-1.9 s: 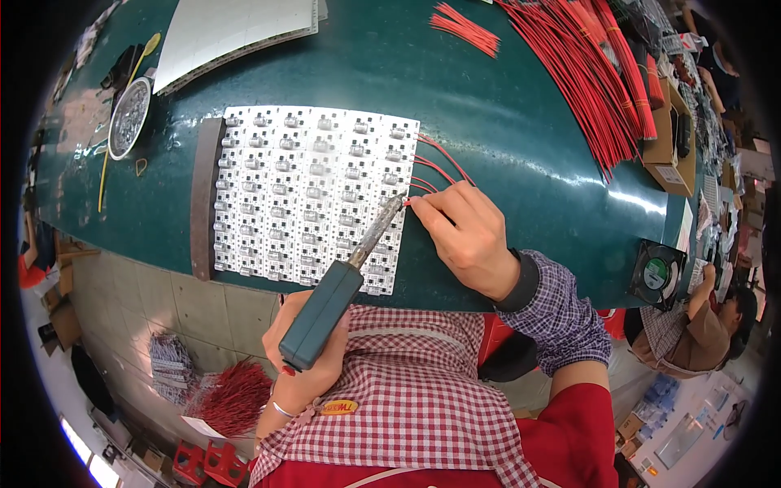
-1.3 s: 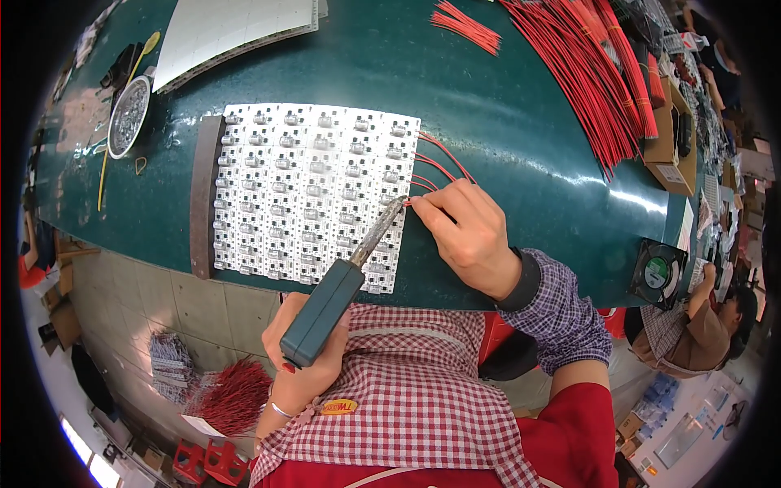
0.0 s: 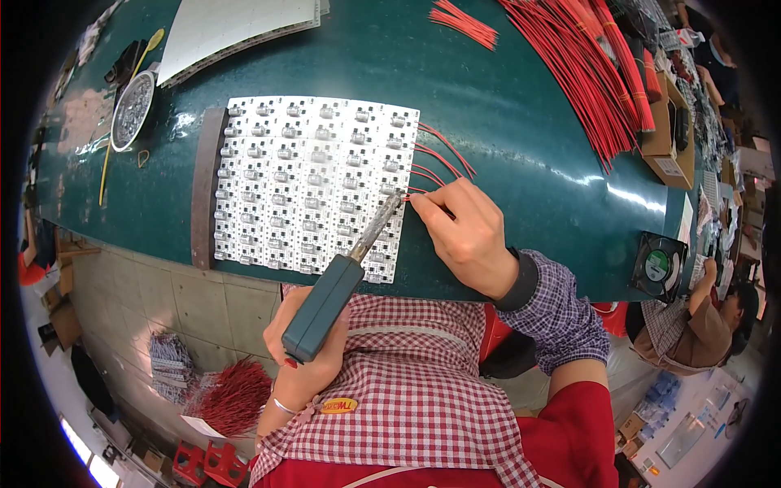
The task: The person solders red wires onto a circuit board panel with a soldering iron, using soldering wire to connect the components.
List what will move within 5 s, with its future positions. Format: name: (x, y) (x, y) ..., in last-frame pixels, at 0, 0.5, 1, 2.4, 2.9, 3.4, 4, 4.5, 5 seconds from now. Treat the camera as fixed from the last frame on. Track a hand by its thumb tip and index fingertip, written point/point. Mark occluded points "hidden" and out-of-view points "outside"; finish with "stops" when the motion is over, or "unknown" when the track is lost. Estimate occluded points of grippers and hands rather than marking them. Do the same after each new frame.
soldering iron with dark green handle: (334, 290) (322, 297) (327, 301) (332, 307) (333, 306) (306, 302) (274, 279) (270, 275) (267, 287)
short red wire: (408, 198) (408, 196) (410, 211) (408, 215) (416, 223) (425, 231) stops
left hand: (341, 311)/(332, 300) (333, 317)/(324, 305) (336, 324)/(328, 308) (340, 329)/(330, 313) (341, 327)/(330, 316) (323, 318)/(313, 300) (299, 300)/(287, 289) (284, 294)/(270, 273) (292, 310)/(279, 292)
right hand: (429, 211)/(419, 199) (429, 210)/(420, 198) (428, 226)/(421, 213) (425, 226)/(418, 218) unknown

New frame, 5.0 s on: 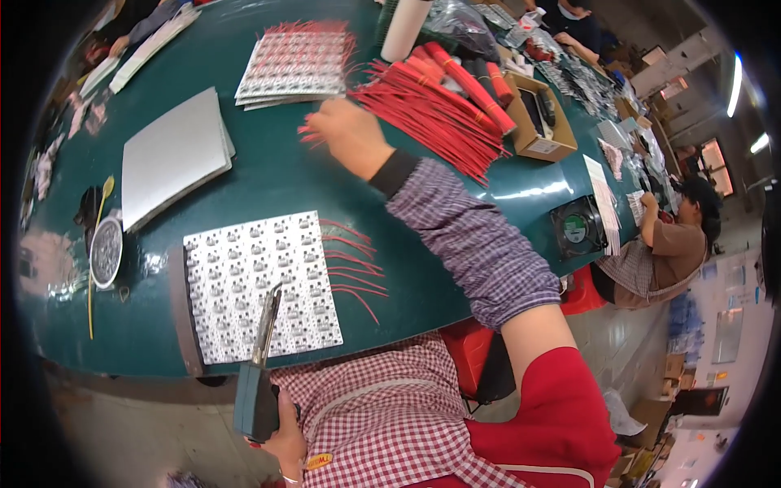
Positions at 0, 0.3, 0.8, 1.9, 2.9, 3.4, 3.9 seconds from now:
soldering iron with dark green handle: (254, 381) (253, 382) (282, 386) (314, 388) stops
small bunch of short red wires: (306, 131) (316, 186) (342, 296) (341, 302) stops
left hand: (280, 394)/(265, 383) (291, 397)/(260, 374) (308, 402)/(286, 385) (323, 401)/(314, 395) stops
right hand: (321, 133)/(319, 132) (361, 204)/(361, 202) (361, 291)/(345, 288) (358, 305)/(347, 298) stops

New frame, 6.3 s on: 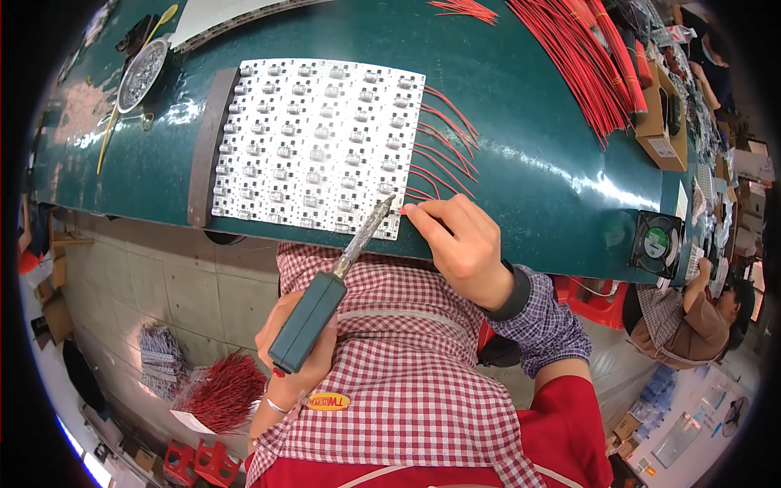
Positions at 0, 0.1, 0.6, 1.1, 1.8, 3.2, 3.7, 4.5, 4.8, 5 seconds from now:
soldering iron with dark green handle: (320, 301) (320, 303) (328, 302) (319, 306) (330, 304) (313, 311) (317, 317) stops
small bunch of short red wires: (404, 211) (404, 213) (404, 214) (404, 213) (404, 216) (404, 216) (400, 231) stops
left hand: (328, 315)/(320, 301) (329, 316)/(322, 302) (332, 319)/(326, 308) (327, 317)/(321, 306) (331, 326)/(325, 315) (322, 326)/(315, 314) (327, 329)/(317, 315) (322, 334)/(313, 325) (321, 335)/(313, 322) (324, 334)/(316, 320)
right hand: (428, 225)/(415, 208) (428, 227)/(413, 211) (428, 229)/(414, 213) (427, 228)/(414, 212) (422, 234)/(414, 216) (423, 229)/(414, 216) (420, 241)/(412, 232) (420, 243)/(410, 234) stops

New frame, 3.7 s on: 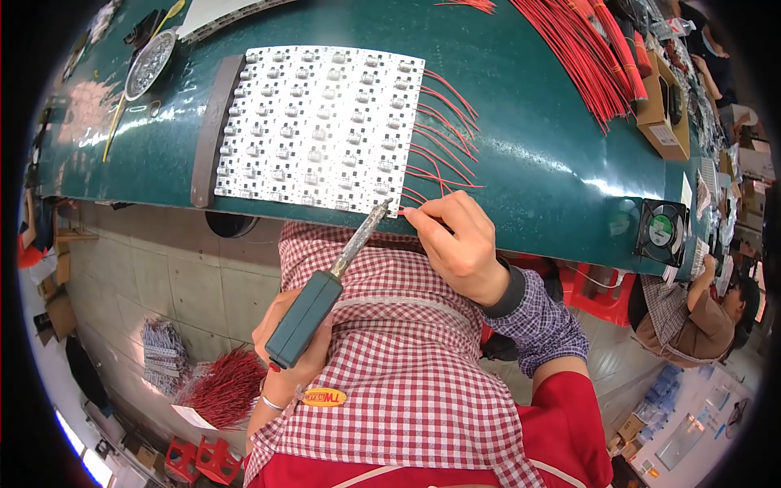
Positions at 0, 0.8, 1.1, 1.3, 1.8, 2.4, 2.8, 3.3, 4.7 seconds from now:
small bunch of short red wires: (402, 212) (401, 214) (401, 214) (400, 214) (400, 215) (401, 218) (402, 218) (401, 217) (371, 214)
left hand: (326, 313)/(316, 298) (322, 319)/(312, 309) (321, 320)/(313, 306) (323, 319)/(315, 303) (327, 319)/(319, 310) (321, 323)/(310, 307) (328, 320)/(320, 307) (326, 319)/(317, 312) (313, 320)/(303, 308)
right hand: (421, 223)/(412, 212) (421, 225)/(411, 214) (420, 228)/(412, 215) (418, 229)/(410, 217) (418, 230)/(409, 220) (420, 227)/(410, 218) (421, 228)/(412, 220) (420, 229)/(410, 220) (385, 229)/(379, 218)

